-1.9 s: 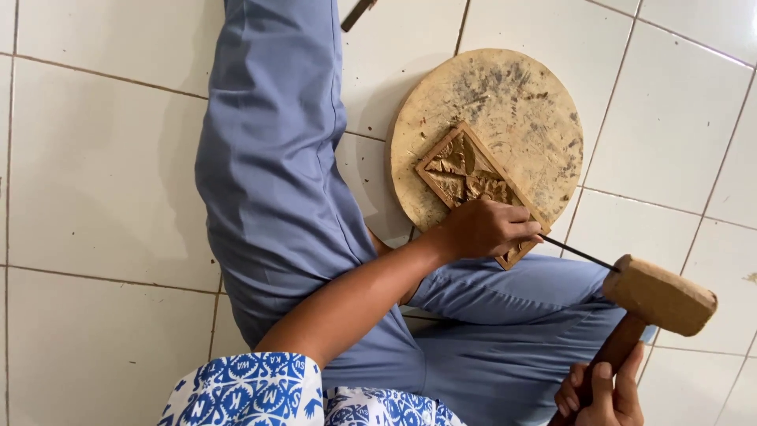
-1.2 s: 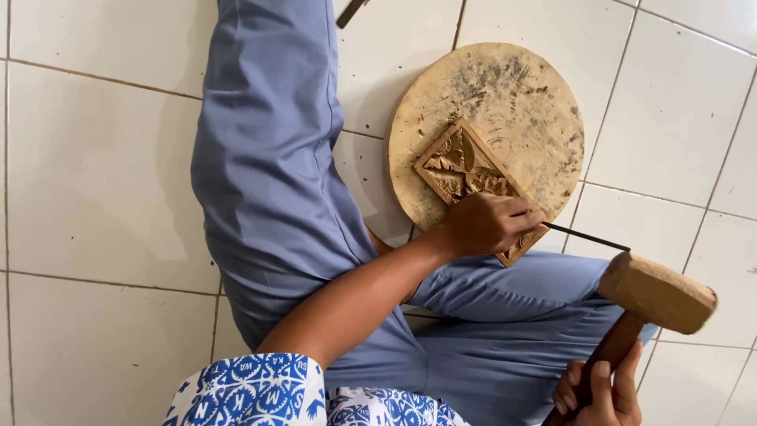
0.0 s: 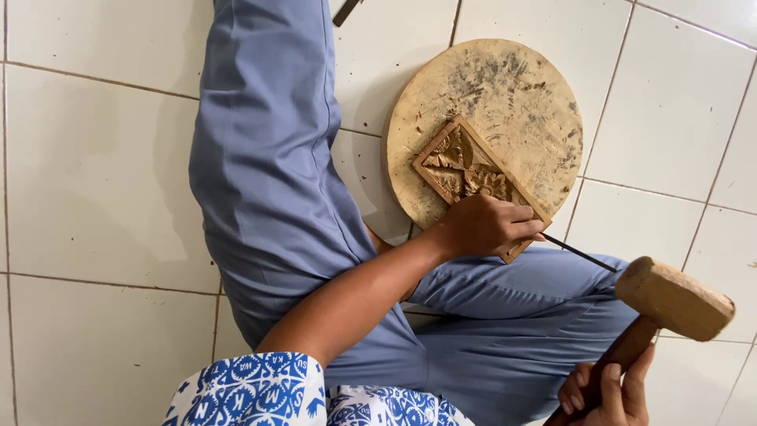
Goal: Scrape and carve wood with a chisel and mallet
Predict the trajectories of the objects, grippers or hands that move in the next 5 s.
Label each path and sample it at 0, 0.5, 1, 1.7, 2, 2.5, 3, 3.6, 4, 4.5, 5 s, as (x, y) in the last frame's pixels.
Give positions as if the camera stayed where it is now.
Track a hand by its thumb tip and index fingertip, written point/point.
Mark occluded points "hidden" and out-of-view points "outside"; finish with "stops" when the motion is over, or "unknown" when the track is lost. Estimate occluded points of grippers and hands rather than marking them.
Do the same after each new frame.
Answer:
thin dark metal chisel: (548, 238) (548, 237) (547, 237) (547, 230) (545, 228) (545, 227) (545, 237) (547, 235) (549, 234) (549, 228) (550, 216)
wooden mallet: (649, 323) (638, 321) (640, 322) (639, 315) (636, 313) (641, 309) (654, 316) (652, 321) (651, 321) (650, 318) (616, 305)
left hand: (538, 240)/(536, 229) (539, 237)/(537, 227) (538, 239)/(536, 229) (538, 233)/(534, 226) (537, 230)/(531, 223) (535, 231)/(533, 221) (537, 239)/(535, 227) (538, 238)/(537, 226) (537, 236)/(536, 224) (538, 233)/(535, 221) (523, 213)/(539, 209)
right hand: (610, 367)/(652, 343) (603, 366)/(641, 341) (604, 368)/(645, 343) (605, 365)/(642, 338) (607, 361)/(644, 335) (612, 361)/(642, 335) (618, 361)/(662, 337) (615, 369)/(659, 341) (612, 367)/(656, 339) (616, 368)/(660, 341) (590, 356)/(624, 326)

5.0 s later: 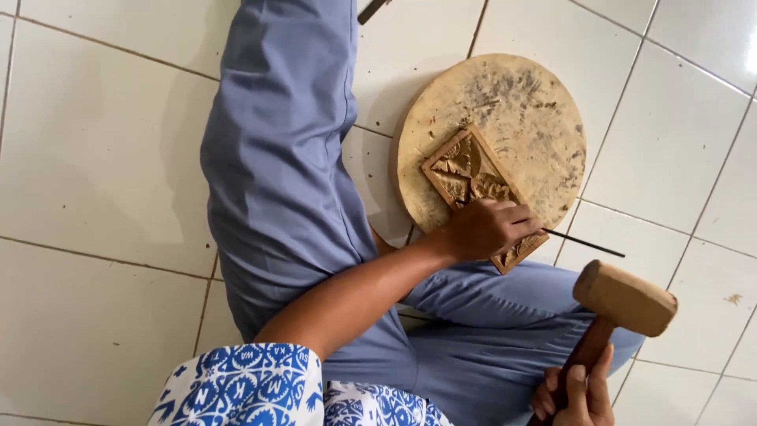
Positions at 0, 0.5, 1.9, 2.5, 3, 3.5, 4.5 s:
thin dark metal chisel: (550, 232) (549, 243) (545, 226) (544, 225) (545, 234) (549, 240) (549, 172)
left hand: (524, 227)/(540, 224) (536, 246)/(542, 232) (534, 224)/(536, 217) (535, 226)/(534, 219) (541, 237)/(535, 228) (540, 242)/(538, 231) (548, 178)/(543, 167)
right hand: (577, 371)/(612, 345) (587, 374)/(624, 350) (585, 373)/(623, 348) (584, 372)/(621, 348) (585, 372)/(622, 348) (585, 374)/(623, 348) (588, 366)/(627, 339)

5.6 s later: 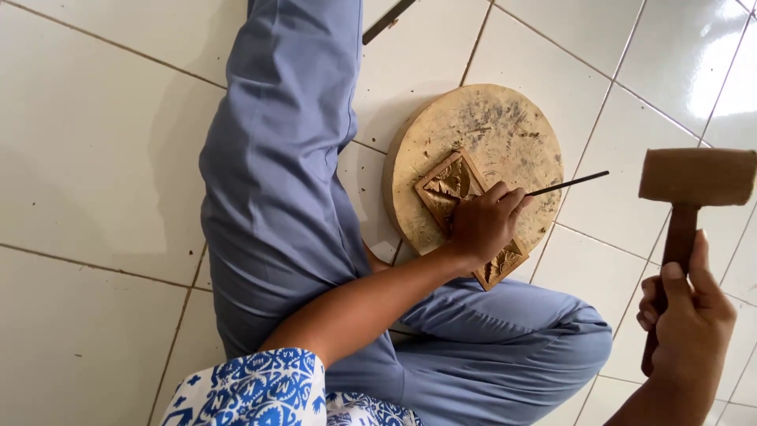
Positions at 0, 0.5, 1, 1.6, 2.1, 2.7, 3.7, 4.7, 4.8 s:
thin dark metal chisel: (533, 193) (533, 199) (528, 227) (531, 268) (532, 267) (534, 266) (534, 256) (539, 251) (539, 251)
wooden mallet: (685, 213) (664, 227) (659, 247) (616, 329) (601, 345) (608, 348) (603, 345) stops
left hand: (527, 200)/(522, 197) (529, 203)/(523, 199) (531, 233)/(509, 231) (532, 272)/(516, 260) (529, 270)/(527, 258) (532, 268)/(528, 258) (531, 259)/(523, 249) (541, 255)/(527, 247) (540, 255)/(527, 246)
right hand: (664, 267)/(688, 231) (652, 284)/(675, 245) (644, 302)/(668, 267) (593, 371)/(618, 347) (576, 385)/(603, 363) (578, 389)/(611, 366) (577, 388)/(606, 365) stops

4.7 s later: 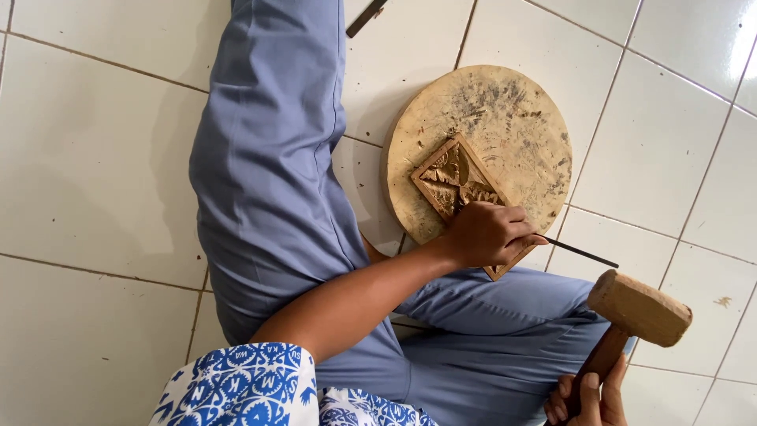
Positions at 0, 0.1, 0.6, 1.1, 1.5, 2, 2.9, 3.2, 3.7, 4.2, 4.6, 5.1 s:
wooden mallet: (619, 331) (618, 331) (621, 328) (631, 320) (641, 319) (637, 325) (637, 318) (648, 323) (637, 309) (640, 314) (637, 324) (637, 330)
right hand: (591, 378)/(625, 351) (590, 379)/(626, 352) (592, 374)/(626, 348) (602, 366)/(637, 342) (605, 367)/(640, 339) (605, 372)/(641, 345) (608, 363)/(643, 336) (609, 365)/(648, 336) (609, 356)/(641, 330) (607, 362)/(642, 334) (605, 370)/(641, 341) (608, 379)/(650, 351)

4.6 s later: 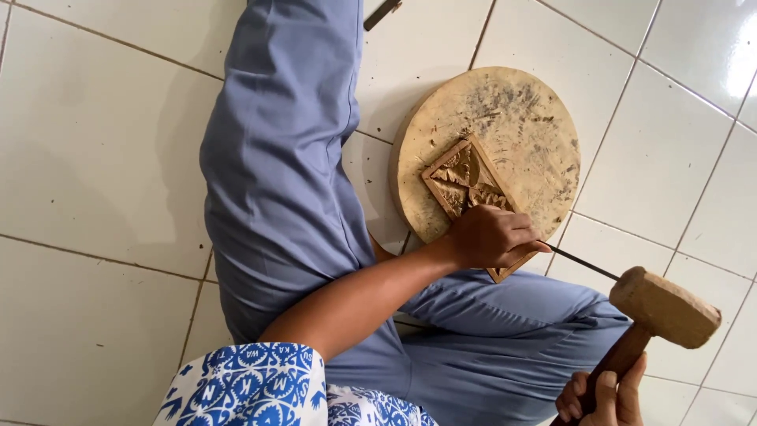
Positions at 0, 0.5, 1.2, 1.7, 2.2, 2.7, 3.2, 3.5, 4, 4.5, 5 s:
wooden mallet: (641, 331) (640, 338) (632, 340) (640, 347) (642, 347) (637, 344) (642, 348) (642, 349) (637, 340) (643, 339) (644, 345)
right hand: (607, 376)/(644, 348) (610, 384)/(652, 359) (602, 384)/(640, 358) (607, 391)/(650, 368) (607, 392)/(650, 369) (618, 390)/(636, 375) (612, 395)/(652, 370) (610, 394)/(654, 371) (605, 388)/(643, 363) (604, 381)/(645, 358) (610, 389)/(653, 367)

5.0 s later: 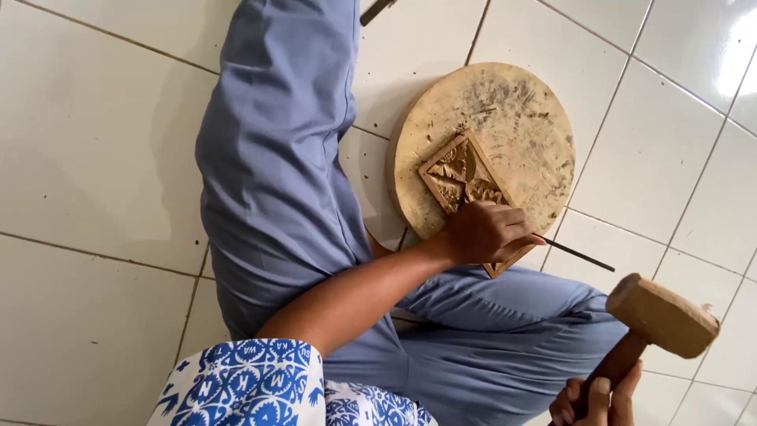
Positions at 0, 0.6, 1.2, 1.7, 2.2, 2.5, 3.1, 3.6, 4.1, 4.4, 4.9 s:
thin dark metal chisel: (541, 238) (543, 242) (542, 241) (545, 237) (542, 241) (542, 241) (542, 236) (543, 237) (542, 226) (542, 230) (553, 220)
wooden mallet: (636, 338) (637, 337) (643, 338) (637, 333) (635, 338) (626, 334) (628, 335) (636, 332) (645, 324) (597, 311) (625, 334)
left hand: (542, 245)/(529, 234) (543, 247)/(524, 238) (542, 247)/(524, 238) (543, 244)/(528, 234) (541, 246)/(535, 234) (543, 248)/(535, 235) (544, 242)/(527, 234) (542, 241)/(526, 233) (541, 235)/(528, 227) (538, 239)/(535, 225) (549, 224)/(537, 214)
right hand: (603, 382)/(645, 360) (603, 381)/(646, 356) (614, 380)/(645, 355) (610, 384)/(648, 357) (605, 385)/(644, 361) (596, 380)/(633, 354) (598, 383)/(636, 357) (599, 374)/(636, 349) (614, 368)/(648, 342) (573, 359)/(603, 331) (595, 379)/(631, 355)

